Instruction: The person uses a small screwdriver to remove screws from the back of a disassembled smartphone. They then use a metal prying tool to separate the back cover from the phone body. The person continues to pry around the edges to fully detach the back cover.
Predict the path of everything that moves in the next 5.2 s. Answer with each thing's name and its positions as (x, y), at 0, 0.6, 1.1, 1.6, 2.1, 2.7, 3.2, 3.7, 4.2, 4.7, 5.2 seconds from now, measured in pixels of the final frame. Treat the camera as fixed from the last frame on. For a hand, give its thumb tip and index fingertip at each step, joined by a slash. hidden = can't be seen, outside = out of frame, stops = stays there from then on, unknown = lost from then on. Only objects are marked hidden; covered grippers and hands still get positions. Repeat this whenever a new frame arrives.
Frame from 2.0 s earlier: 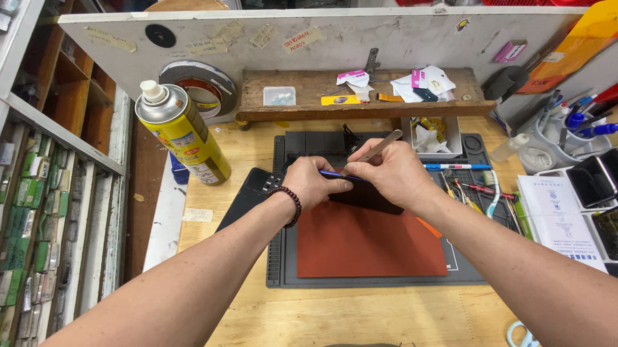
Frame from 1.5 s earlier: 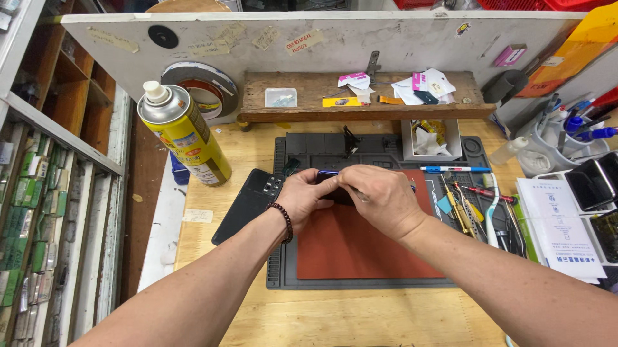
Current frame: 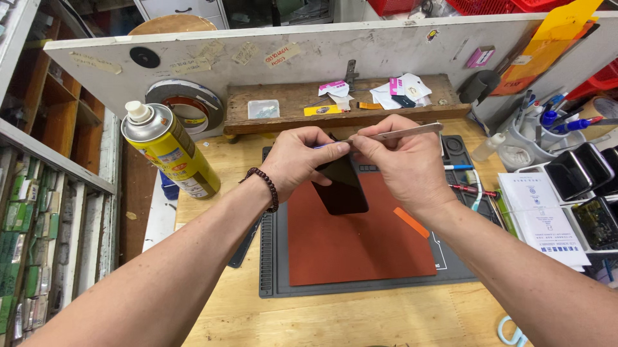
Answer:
blue-edged smartphone with black screen: (339, 183) (341, 183) (328, 177) (344, 180) (342, 181) (328, 176) (332, 177) (326, 194) (329, 194) (330, 193) (342, 197)
flat metal prying tool: (398, 133) (376, 142) (424, 116) (408, 133) (385, 164) (387, 136) (384, 146) (402, 171) (395, 176) (371, 189) (390, 160)
left hand: (346, 146)/(338, 155) (346, 142)/(340, 149) (350, 155)/(336, 130) (361, 155)/(355, 162) (356, 151)/(344, 158) (329, 144)/(326, 147) (347, 150)/(342, 153) (350, 207)/(334, 190) (345, 198)/(325, 189) (340, 197)/(326, 187) (329, 190)/(316, 180)
right hand: (357, 139)/(362, 140) (353, 139)/(358, 140) (383, 123)/(384, 120) (378, 137)/(378, 134) (358, 153)/(361, 149) (352, 138)/(353, 137) (354, 146)/(354, 142) (374, 177)/(373, 179) (366, 186)/(366, 187) (353, 190)/(354, 186) (364, 177)/(364, 177)

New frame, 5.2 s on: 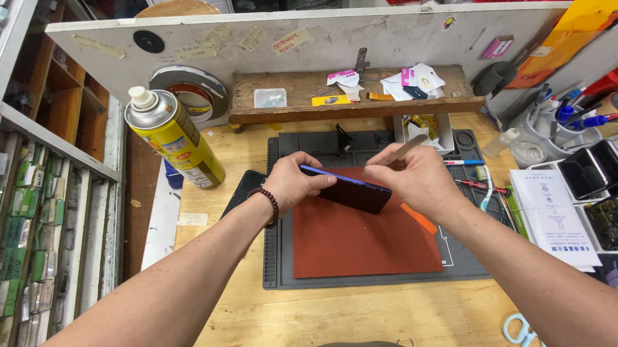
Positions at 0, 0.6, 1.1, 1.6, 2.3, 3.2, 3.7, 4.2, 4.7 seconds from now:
blue-edged smartphone with black screen: (347, 190) (345, 187) (344, 188) (326, 184) (347, 186) (348, 188) (348, 188) (331, 190) (345, 191)
flat metal prying tool: (398, 153) (356, 143) (359, 148) (341, 184) (374, 149) (364, 148) (366, 152) (348, 187) (358, 150)
right hand: (370, 170)/(370, 170) (334, 157)/(332, 157) (332, 161)/(332, 162) (325, 177)/(326, 172) (349, 161)/(355, 160) (340, 156)/(343, 148) (341, 162)/(349, 163) (331, 182)/(324, 172) (333, 158)/(327, 156)

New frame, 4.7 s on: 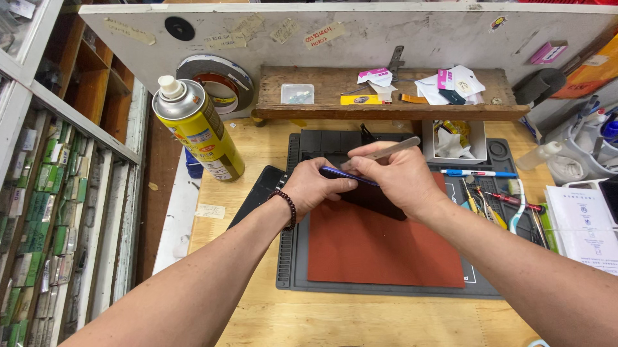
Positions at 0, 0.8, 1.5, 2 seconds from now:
blue-edged smartphone with black screen: (364, 194) (339, 185) (347, 181) (363, 175)
flat metal prying tool: (382, 152) (350, 183) (361, 162) (445, 118)
left hand: (354, 186)/(340, 179) (352, 185)/(341, 177) (354, 179)/(341, 175) (380, 169)/(337, 121)
right hand: (355, 160)/(348, 156) (338, 176)/(332, 171) (347, 169)/(342, 163) (403, 119)/(398, 115)

